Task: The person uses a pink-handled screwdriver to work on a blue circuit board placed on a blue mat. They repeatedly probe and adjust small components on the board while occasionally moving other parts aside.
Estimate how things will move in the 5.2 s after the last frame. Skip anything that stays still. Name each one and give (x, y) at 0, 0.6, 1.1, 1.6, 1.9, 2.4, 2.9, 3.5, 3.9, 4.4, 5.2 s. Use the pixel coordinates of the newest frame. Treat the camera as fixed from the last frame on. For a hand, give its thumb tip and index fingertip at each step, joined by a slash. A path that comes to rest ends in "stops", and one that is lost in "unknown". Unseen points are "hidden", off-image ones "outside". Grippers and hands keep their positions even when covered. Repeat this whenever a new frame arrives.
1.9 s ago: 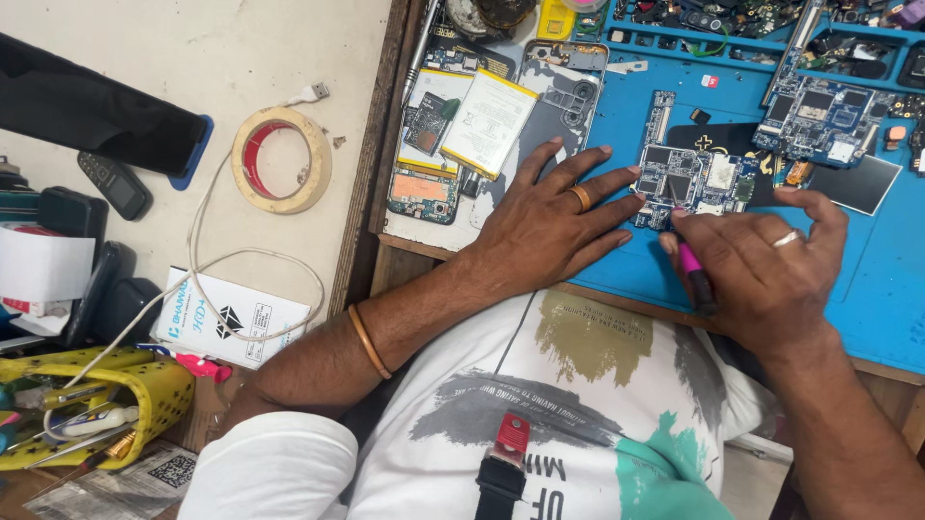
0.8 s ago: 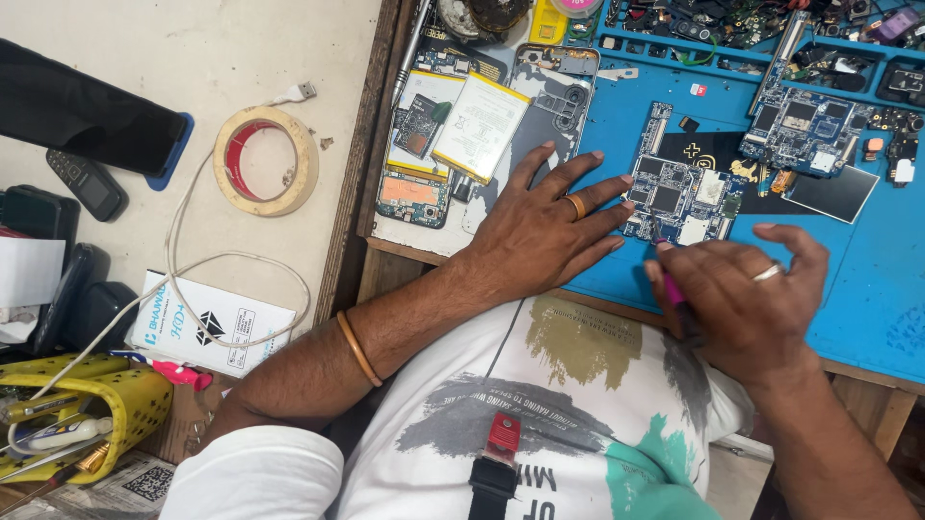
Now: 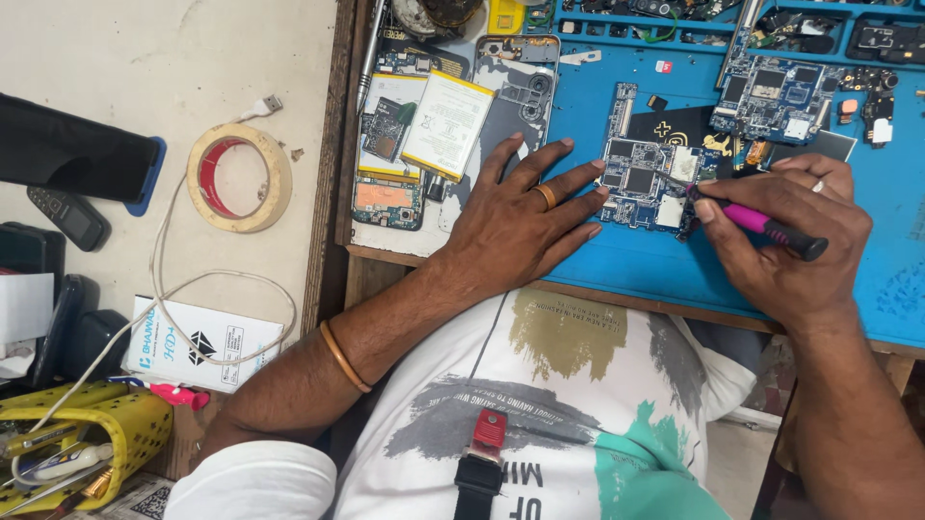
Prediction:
pink-handled screwdriver: (746, 218) (751, 192) (745, 174) (754, 169) (790, 176) (775, 190) (777, 180) (756, 163) (725, 192) (657, 254) (669, 266)
right hand: (700, 202)/(715, 201) (702, 189)/(707, 174) (700, 168)/(702, 162) (710, 167)/(712, 161) (742, 171)/(744, 168) (725, 186)/(725, 181) (732, 175)/(733, 166) (712, 162)/(709, 156) (674, 184)/(684, 177) (641, 232)/(650, 221) (646, 243)/(652, 237)

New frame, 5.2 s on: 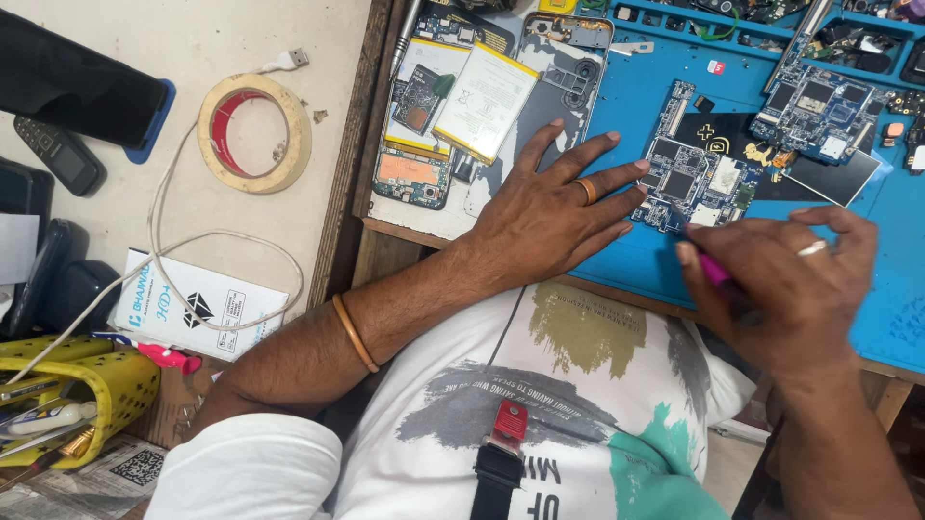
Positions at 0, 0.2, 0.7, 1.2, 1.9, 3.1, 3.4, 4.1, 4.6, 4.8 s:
pink-handled screwdriver: (713, 269) (774, 245) (761, 257) (746, 263) (736, 268) (774, 262) (749, 270) (780, 245) (804, 190) (813, 196)
right hand: (690, 243)/(698, 237) (728, 233)/(740, 228) (720, 242)/(727, 227) (709, 245)/(713, 234) (708, 242)/(709, 236) (738, 245)/(740, 228) (722, 242)/(723, 234) (732, 228)/(740, 206) (752, 175)/(749, 177) (758, 178)/(758, 179)

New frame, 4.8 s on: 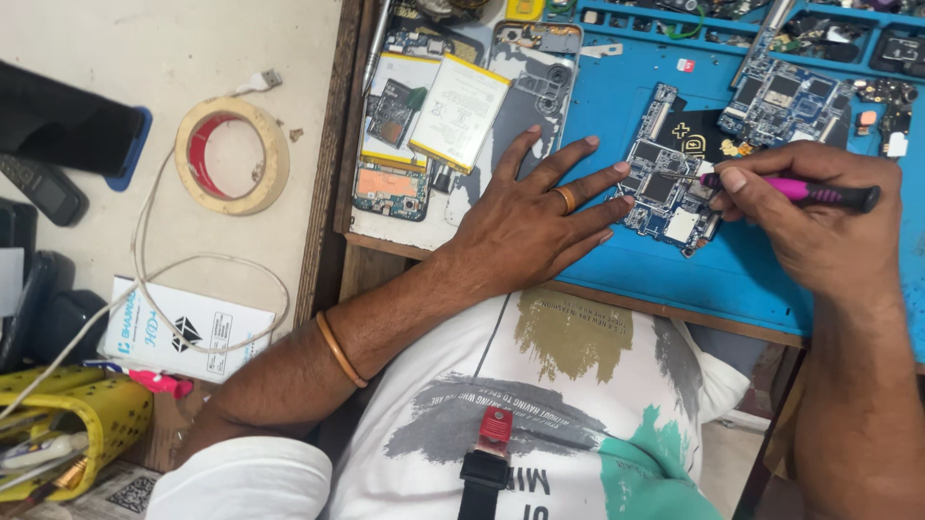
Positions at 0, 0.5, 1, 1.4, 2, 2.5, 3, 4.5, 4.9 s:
pink-handled screwdriver: (786, 188) (688, 267) (709, 274) (703, 262) (690, 272) (654, 263) (652, 251) (760, 224) (789, 228)
blue circuit board with two white shields: (671, 192) (670, 189) (667, 195) (661, 178) (666, 167) (665, 167) (669, 164) stops
right hand: (731, 173)/(732, 174) (664, 245)/(672, 233) (674, 251)/(685, 233) (684, 237)/(679, 219) (661, 233)/(667, 217) (641, 234)/(640, 206) (647, 223)/(648, 199) (710, 216)/(713, 186) (728, 218)/(737, 184)

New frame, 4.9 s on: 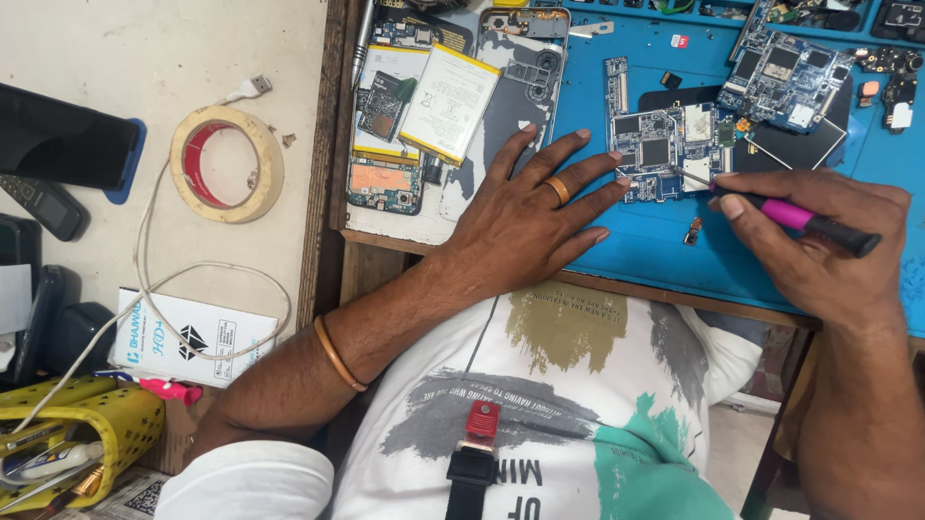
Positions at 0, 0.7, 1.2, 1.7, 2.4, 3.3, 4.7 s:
pink-handled screwdriver: (786, 214) (787, 211) (765, 207) (856, 254) hidden (702, 214) (722, 182)
blue circuit board with two white shields: (666, 150) (665, 150) (665, 148) (700, 158) (732, 137) (702, 148) (684, 157)
left hand: (601, 242)/(619, 189) (603, 238)/(616, 190) (603, 240)/(615, 191) (622, 238)/(637, 192) (643, 228)/(661, 176) (625, 214)/(634, 176) (619, 234)/(627, 163)
right hand: (723, 206)/(731, 171) (725, 199)/(735, 167) (716, 196)/(724, 172) (801, 220)/(798, 189) (506, 331)/(434, 281) (674, 248)/(677, 230) (699, 214)/(694, 193)

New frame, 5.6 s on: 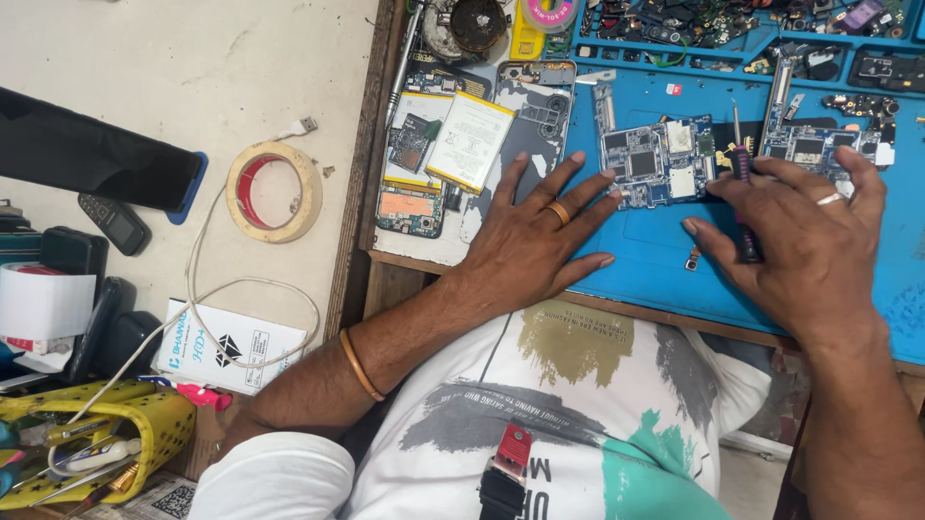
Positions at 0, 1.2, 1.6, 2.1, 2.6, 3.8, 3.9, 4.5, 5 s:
pink-handled screwdriver: (743, 188) (726, 238) (748, 243) (694, 279) (783, 223) (736, 190) (732, 193) (728, 181) (735, 180)
small camera module with copper flex: (694, 259) (691, 260) (693, 258) (638, 289) hidden hidden hidden hidden hidden
right hand: (694, 221)/(720, 191) (702, 277)/(708, 248) (723, 257)/(721, 232) (669, 318)/(663, 278) (740, 225)/(746, 214) (689, 219)/(721, 183) (684, 223)/(717, 190) (668, 233)/(720, 152) (671, 235)/(723, 162)

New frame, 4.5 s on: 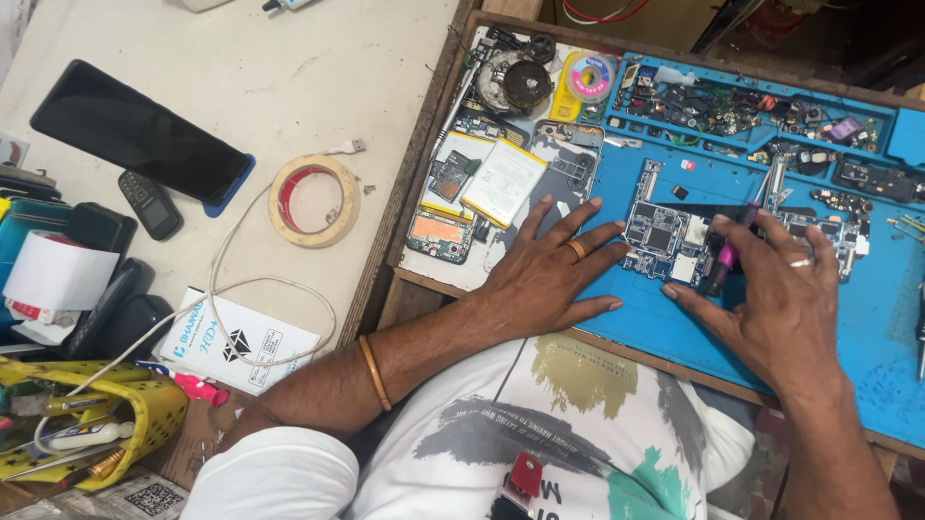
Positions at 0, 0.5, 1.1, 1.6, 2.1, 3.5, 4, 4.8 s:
pink-handled screwdriver: (728, 253) (734, 253) (735, 252) (735, 255) (735, 272) (717, 286) (659, 295) (746, 259)
blue circuit board with two white shields: (669, 243) (670, 244) (669, 242) (668, 245) (665, 263) (648, 251) (617, 241) (621, 243)
left hand: (616, 308)/(619, 251) (618, 306)/(618, 253) (619, 305)/(619, 252) (618, 306)/(620, 250) (616, 308)/(619, 245) (613, 312)/(625, 255) (603, 300)/(617, 262) (610, 299)/(618, 287)
right hand: (673, 293)/(723, 227) (674, 295)/(725, 236) (673, 296)/(724, 234) (671, 300)/(724, 235) (692, 304)/(728, 274) (680, 300)/(701, 267) (626, 297)/(640, 285) (724, 254)/(727, 234)

